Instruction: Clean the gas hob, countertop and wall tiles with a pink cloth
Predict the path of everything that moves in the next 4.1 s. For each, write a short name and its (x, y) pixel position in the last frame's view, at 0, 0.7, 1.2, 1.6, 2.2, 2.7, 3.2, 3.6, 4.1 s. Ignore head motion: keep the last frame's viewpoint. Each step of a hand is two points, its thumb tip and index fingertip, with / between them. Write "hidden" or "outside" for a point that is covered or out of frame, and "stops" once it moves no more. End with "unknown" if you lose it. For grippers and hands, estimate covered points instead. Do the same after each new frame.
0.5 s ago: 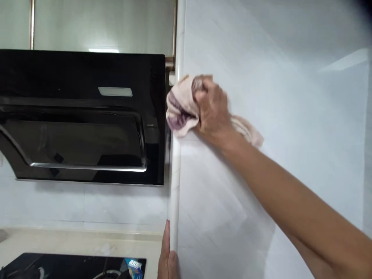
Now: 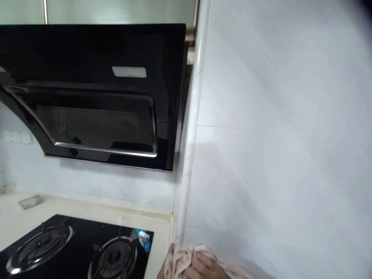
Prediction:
pink cloth: (195, 261) (194, 198) outside outside outside outside outside outside outside
right hand: (190, 276)/(187, 278) (188, 217)/(192, 195) outside unknown

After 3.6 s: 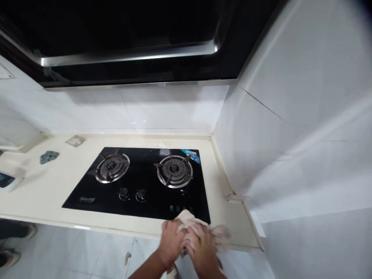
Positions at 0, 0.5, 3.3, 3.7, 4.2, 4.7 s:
pink cloth: (189, 226) (141, 219) (171, 151) (165, 151) (144, 160) (151, 159)
left hand: (188, 239)/(186, 230) (135, 221)/(135, 221) (78, 196)/(80, 188) (83, 170)/(80, 162) (146, 166)/(146, 156) (148, 164)/(150, 157)
right hand: (188, 240)/(187, 227) (143, 228)/(139, 219) (173, 154)/(172, 146) (166, 153)/(165, 147) (144, 171)/(142, 163) (151, 172)/(149, 167)

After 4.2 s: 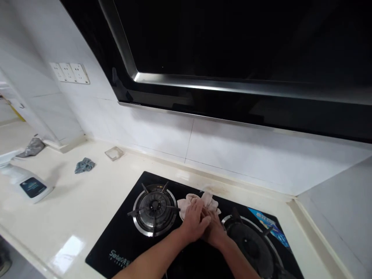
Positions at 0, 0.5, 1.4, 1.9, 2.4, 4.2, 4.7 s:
pink cloth: (199, 206) (206, 207) (190, 202) (184, 191) (175, 187) (123, 209) (134, 252)
left hand: (208, 222)/(206, 203) (205, 217)/(204, 203) (189, 206)/(193, 199) (185, 191)/(192, 187) (169, 181)/(175, 178) (117, 213)/(120, 210) (133, 262)/(137, 253)
right hand: (196, 224)/(192, 207) (205, 227)/(200, 215) (188, 212)/(187, 213) unknown

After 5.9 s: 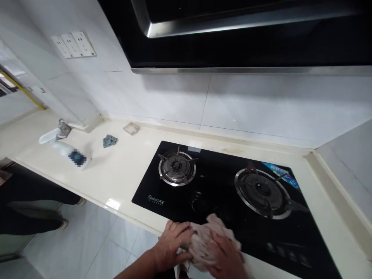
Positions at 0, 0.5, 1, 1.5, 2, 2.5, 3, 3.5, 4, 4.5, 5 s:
pink cloth: (208, 241) (291, 278) (139, 210) (165, 216) (239, 252) (193, 232) (146, 189) (168, 199) (175, 203) (174, 206) (175, 207)
left hand: (187, 252)/(190, 231) (147, 207)/(148, 199) (137, 214)/(142, 204) (154, 232)/(159, 219) (227, 278)/(243, 260) (179, 250)/(187, 234) (139, 197)/(140, 198) (152, 213)/(158, 203) (176, 229)/(184, 224) (174, 235)/(172, 233) (187, 249)/(193, 242)
right hand: (211, 262)/(210, 247) outside/(278, 277) (117, 223)/(123, 203) (152, 237)/(157, 220) (235, 272)/(232, 252) (183, 248)/(183, 229) (143, 207)/(145, 187) (185, 220)/(182, 214) (198, 238)/(195, 240) (189, 244)/(187, 245) (197, 251)/(193, 247)

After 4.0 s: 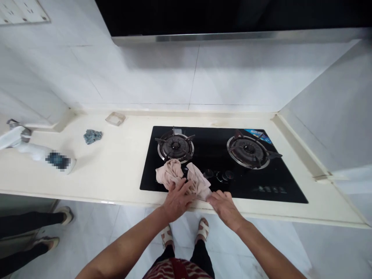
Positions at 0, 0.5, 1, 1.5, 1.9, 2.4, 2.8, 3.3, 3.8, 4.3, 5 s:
pink cloth: (182, 180) (181, 183) (183, 183) (206, 191) (198, 190) (157, 182) (165, 186) (195, 195) (184, 193) (144, 180) (163, 189)
left hand: (189, 200)/(196, 194) (188, 206)/(186, 205) (203, 213)/(206, 206) (248, 223)/(244, 211) (217, 223)/(216, 211) (160, 208)/(161, 203) (185, 213)/(188, 204) (244, 227)/(240, 213) (206, 223)/(206, 214) (144, 211)/(148, 203) (189, 220)/(194, 210)
right hand: (209, 201)/(206, 204) (202, 209)/(200, 210) (210, 212)/(206, 210) (256, 214)/(248, 214) (226, 212)/(221, 211) (165, 210)/(165, 207) (188, 212)/(185, 209) (248, 214)/(239, 214) (210, 211)/(206, 212) (147, 209)/(146, 205) (196, 211)/(192, 213)

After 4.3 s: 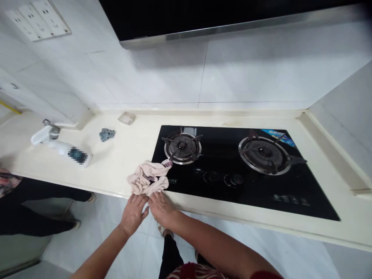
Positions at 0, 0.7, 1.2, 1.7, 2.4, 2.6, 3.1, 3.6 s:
pink cloth: (149, 178) (167, 188) (199, 200) (174, 189) (155, 183) (148, 185) (183, 204) (249, 213)
left hand: (148, 207)/(152, 200) (191, 221)/(197, 211) (250, 234)/(246, 223) (182, 216)/(190, 213) (157, 186)/(152, 178) (148, 185)/(143, 184) (191, 211)/(184, 206) (266, 236)/(254, 219)
right hand: (151, 206)/(150, 202) (200, 213)/(195, 214) (254, 226)/(246, 223) (191, 210)/(189, 213) (161, 197)/(159, 189) (153, 197)/(151, 196) (195, 214)/(192, 213) (268, 233)/(262, 223)

